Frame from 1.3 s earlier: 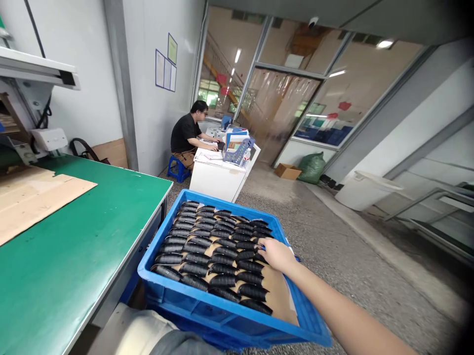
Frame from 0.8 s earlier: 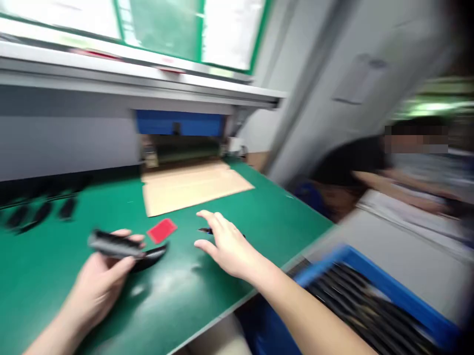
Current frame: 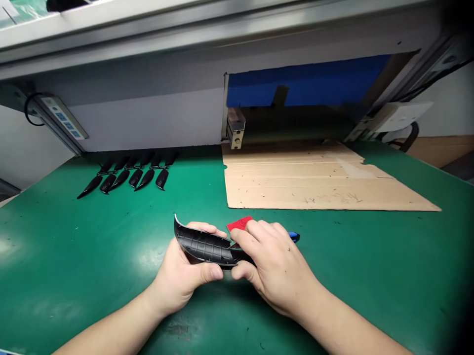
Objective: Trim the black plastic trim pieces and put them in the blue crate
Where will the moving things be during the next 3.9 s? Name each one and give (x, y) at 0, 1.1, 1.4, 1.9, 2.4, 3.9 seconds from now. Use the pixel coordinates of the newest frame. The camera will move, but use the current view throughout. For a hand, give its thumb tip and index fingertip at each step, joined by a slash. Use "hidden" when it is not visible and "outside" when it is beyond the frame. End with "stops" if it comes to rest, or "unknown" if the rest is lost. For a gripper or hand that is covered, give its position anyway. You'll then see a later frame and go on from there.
blue utility knife: (267, 241) (258, 251) (272, 240) (269, 245) (262, 243) (249, 243)
long black trim piece: (204, 246) (203, 250) (180, 222) (217, 252) (181, 239) (193, 262)
short black trim piece: (238, 257) (238, 257) (223, 256) (234, 257) (205, 234) (215, 251)
left hand: (226, 274)/(212, 231) (218, 269)/(209, 233) (193, 236)/(193, 224) (238, 274)/(243, 250) (202, 239)/(201, 216) (204, 258)/(204, 233)
right hand: (235, 274)/(232, 243) (232, 279)/(243, 256) (247, 257)/(239, 256) (246, 249)/(233, 251) (233, 260)/(230, 239) (257, 267)/(238, 251)

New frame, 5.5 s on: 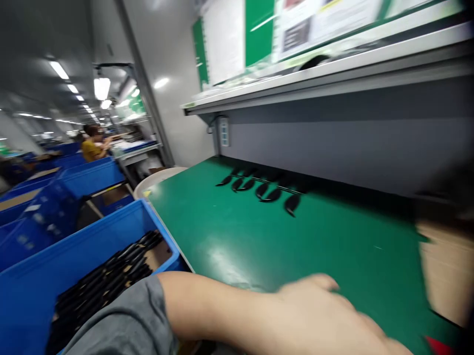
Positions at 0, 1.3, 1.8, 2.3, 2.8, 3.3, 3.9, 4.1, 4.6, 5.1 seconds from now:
red sanding pad: (440, 347) (440, 347) (440, 347) (440, 347) (440, 347) outside outside outside outside outside
black plastic sprue with molded pieces: (285, 189) (285, 189) (285, 189) (285, 189) (287, 195) (299, 276) (337, 279) (333, 290) (377, 351) (332, 300)
left hand: outside (153, 243)/(151, 239) (153, 238)/(150, 234) (197, 214)/(198, 210) (298, 205)/(290, 196) (318, 247)/(300, 240) (362, 251)/(343, 264) (388, 289)/(378, 316) (423, 333)/outside (378, 305)/(407, 330)

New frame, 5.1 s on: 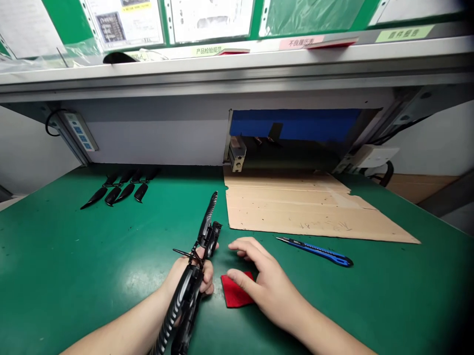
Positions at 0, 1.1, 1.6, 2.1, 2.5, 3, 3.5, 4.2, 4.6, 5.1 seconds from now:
red sanding pad: (237, 290) (244, 247) (242, 253) (235, 264) (228, 266) (230, 264) (249, 243) (236, 254) (251, 262) (242, 250)
black plastic sprue with molded pieces: (194, 257) (194, 255) (197, 260) (200, 262) (198, 261) (197, 262) (198, 265) (198, 272) (194, 268) (187, 272)
left hand: (206, 245)/(219, 249) (204, 245)/(218, 245) (210, 248)/(219, 269) (215, 257)/(207, 297) (216, 259)/(200, 295) (217, 261)/(199, 295) (214, 258)/(223, 279) (213, 257)/(234, 271) (215, 257)/(232, 263) (209, 251)/(220, 244)
right hand: (232, 269)/(229, 251) (246, 247)/(241, 236) (242, 252)/(240, 252) (248, 266)/(228, 262) (241, 271)/(217, 258) (242, 270)/(217, 258) (253, 250)/(237, 240) (244, 261)/(224, 250) (255, 259)/(239, 262) (254, 267)/(241, 251)

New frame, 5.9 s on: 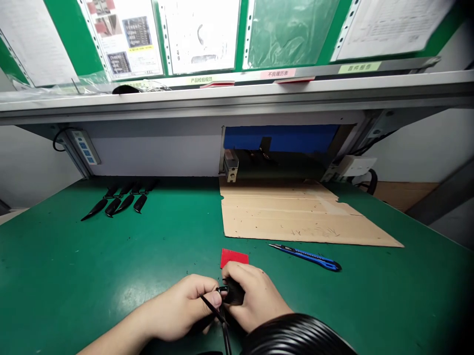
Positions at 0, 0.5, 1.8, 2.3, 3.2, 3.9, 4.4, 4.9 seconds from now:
black plastic sprue with molded pieces: (218, 313) (215, 299) (190, 244) (207, 273) (192, 255) outside hidden hidden
short black trim piece: (234, 291) (261, 247) hidden (177, 245) stops
short black trim piece: hidden hidden (211, 218) (233, 260) (209, 262) (189, 265) stops
long black trim piece: hidden hidden hidden hidden hidden hidden (207, 307) (213, 298)
left hand: (224, 290)/(214, 318) (212, 276)/(201, 289) (178, 231)/(174, 248) (194, 248)/(191, 270) (193, 253)/(209, 251) (127, 207)/(131, 203) (216, 272)/(228, 275) (213, 267)/(224, 256)
right hand: (233, 292)/(229, 284) (248, 251)/(249, 251) (215, 249)/(214, 241) (245, 258)/(238, 261) (207, 298)/(200, 273) unknown

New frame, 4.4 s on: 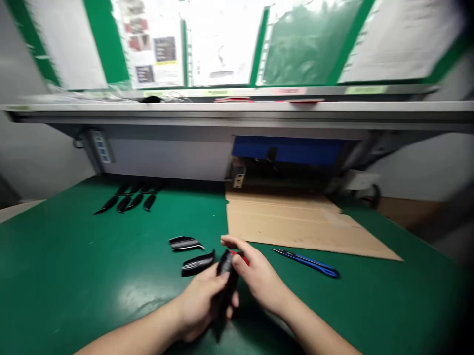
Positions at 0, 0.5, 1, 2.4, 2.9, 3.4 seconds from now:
blue utility knife: (308, 263) (309, 267) (274, 265) (265, 279) (266, 266) (275, 269)
long black trim piece: (224, 286) (228, 284) (222, 284) (227, 295) (223, 279) (225, 278)
long black trim piece: (221, 299) (226, 292) (220, 293) (227, 302) (228, 289) (229, 290)
left hand: (231, 268)/(240, 272) (227, 264)/(235, 255) (232, 271)/(236, 285) (233, 284)/(230, 302) (226, 264)/(231, 273) (227, 266)/(230, 281)
right hand: (234, 253)/(227, 240) (286, 256)/(286, 256) (262, 255)/(258, 258) (254, 283)/(263, 294) (236, 287)/(237, 270) (234, 277)/(244, 281)

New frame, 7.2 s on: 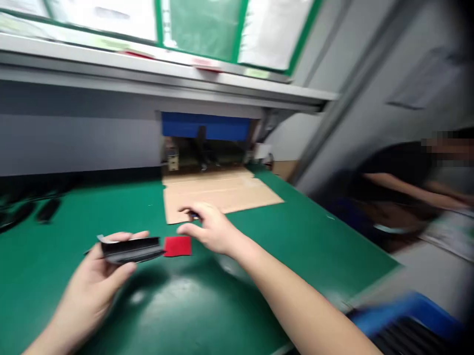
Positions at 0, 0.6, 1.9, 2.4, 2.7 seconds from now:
blue utility knife: (195, 215) (181, 229) (184, 239) (171, 242) (173, 246)
right hand: (173, 234)/(178, 215) (159, 252)/(160, 240) (161, 266)/(175, 258) (162, 260)/(163, 254) (169, 254)/(181, 258)

